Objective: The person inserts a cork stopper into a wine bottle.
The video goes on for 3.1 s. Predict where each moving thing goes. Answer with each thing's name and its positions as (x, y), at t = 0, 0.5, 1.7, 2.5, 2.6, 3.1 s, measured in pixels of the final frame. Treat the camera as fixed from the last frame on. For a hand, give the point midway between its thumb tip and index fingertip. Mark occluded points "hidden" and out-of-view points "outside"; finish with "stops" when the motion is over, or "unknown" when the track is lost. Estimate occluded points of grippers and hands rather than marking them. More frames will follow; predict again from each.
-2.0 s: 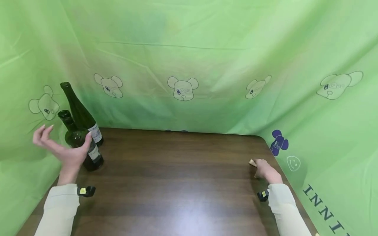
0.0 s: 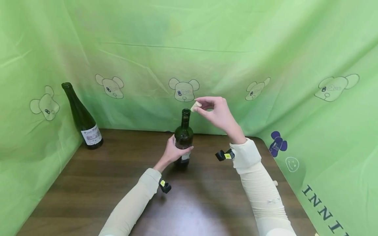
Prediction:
beige cork stopper: (196, 106) (191, 109) (190, 114) stops
right hand: (198, 105) (194, 108) (191, 114) stops

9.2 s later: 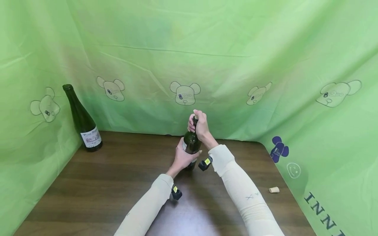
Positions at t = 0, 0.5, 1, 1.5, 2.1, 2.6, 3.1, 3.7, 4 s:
dark green round-shouldered wine bottle: (191, 144) (192, 145) (191, 145) (191, 145) (191, 145) (191, 145) (191, 145) (205, 147) (233, 144)
beige cork stopper: (196, 117) (196, 117) (196, 117) (196, 116) (196, 116) (195, 117) (197, 115) (218, 116) (245, 113)
left hand: (200, 145) (200, 144) (200, 145) (199, 145) (200, 145) (199, 145) (199, 145) (176, 151) (118, 134)
right hand: (198, 117) (198, 116) (197, 116) (198, 115) (199, 116) (196, 117) (193, 118) (212, 117) (240, 115)

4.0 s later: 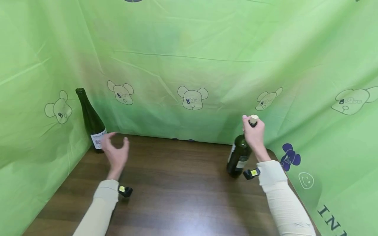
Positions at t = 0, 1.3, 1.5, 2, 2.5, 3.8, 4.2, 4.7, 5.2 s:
dark green round-shouldered wine bottle: (241, 150) (268, 146) stops
tall tapered green wine bottle: (93, 123) (97, 125) (104, 124) (146, 132) (174, 145) (186, 152) stops
beige cork stopper: (253, 119) (284, 120) stops
beige cork stopper: (284, 200) (284, 200) (284, 200) (284, 200) (285, 203) (248, 176) (227, 155) (216, 130) (205, 110)
left hand: (126, 136) (99, 126) (109, 127) (152, 139) (181, 152) (193, 156) (195, 156) stops
right hand: (248, 120) (291, 120) (294, 138) (283, 203) (287, 204) (252, 178) (230, 156) (216, 130) (207, 110)

